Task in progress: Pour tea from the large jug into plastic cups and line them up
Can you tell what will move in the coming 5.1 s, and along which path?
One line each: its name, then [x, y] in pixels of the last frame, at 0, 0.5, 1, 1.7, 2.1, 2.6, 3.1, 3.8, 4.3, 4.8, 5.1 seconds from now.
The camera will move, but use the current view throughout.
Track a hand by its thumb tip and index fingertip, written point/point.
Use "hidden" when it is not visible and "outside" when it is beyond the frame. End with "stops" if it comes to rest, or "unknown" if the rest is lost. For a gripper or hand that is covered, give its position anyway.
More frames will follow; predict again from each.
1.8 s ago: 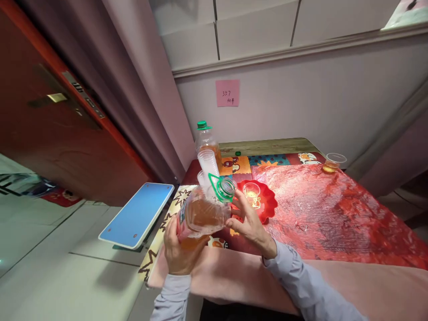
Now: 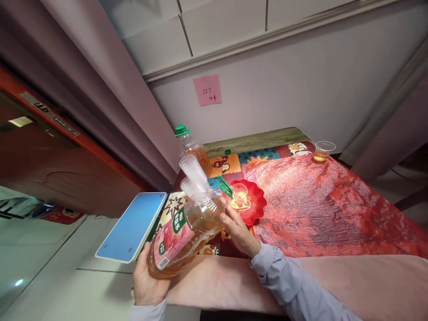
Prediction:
left hand: [150, 244]/[158, 228] [153, 241]/[160, 226] [155, 238]/[162, 223] [157, 235]/[164, 221] stops

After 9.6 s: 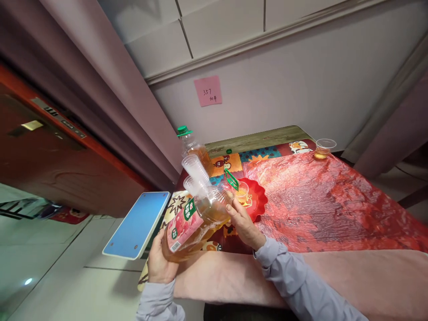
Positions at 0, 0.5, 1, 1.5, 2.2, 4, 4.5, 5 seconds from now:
large open tea jug with green handle and pink label: [196, 223] [190, 230] [181, 232] [178, 230] [178, 231] hidden hidden [173, 233]
clear plastic cup: [243, 192] [243, 192] [243, 192] [242, 193] [241, 194] [307, 147] [303, 151] [301, 155]
left hand: [167, 230]/[171, 217] [164, 233]/[159, 226] [177, 244]/[158, 238] [179, 249]/[154, 240] [179, 250]/[161, 240] unknown
right hand: [225, 204]/[222, 190] [210, 217]/[210, 195] [192, 238]/[197, 203] [240, 196]/[247, 179] [236, 199]/[241, 184] [299, 144]/[310, 141] [298, 148]/[308, 146] [293, 144]/[304, 140]

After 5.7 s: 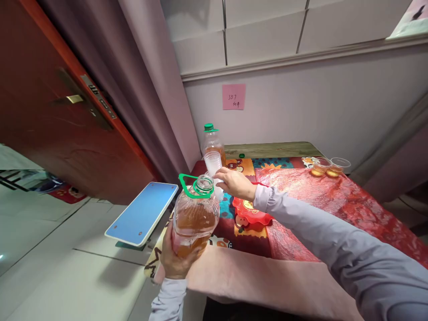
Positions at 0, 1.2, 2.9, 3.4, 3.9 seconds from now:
large open tea jug with green handle and pink label: [195, 220] [195, 220] [212, 220] [212, 219] [209, 222]
left hand: [197, 238]/[171, 224] [200, 240]/[170, 222] [174, 227]/[175, 221] [179, 222]/[189, 214] [166, 225]/[184, 216]
right hand: [217, 184]/[212, 180] [255, 191]/[257, 193] [244, 204]/[237, 194] [247, 198]/[237, 189] [246, 200]/[236, 190]

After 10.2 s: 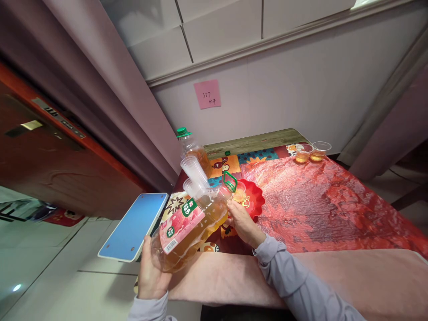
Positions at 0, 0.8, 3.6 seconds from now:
left hand: [151, 235]/[166, 220] [152, 235]/[164, 220] [194, 246]/[171, 226]
right hand: [225, 200]/[217, 204] [226, 199]/[218, 204] [240, 192]/[243, 181]

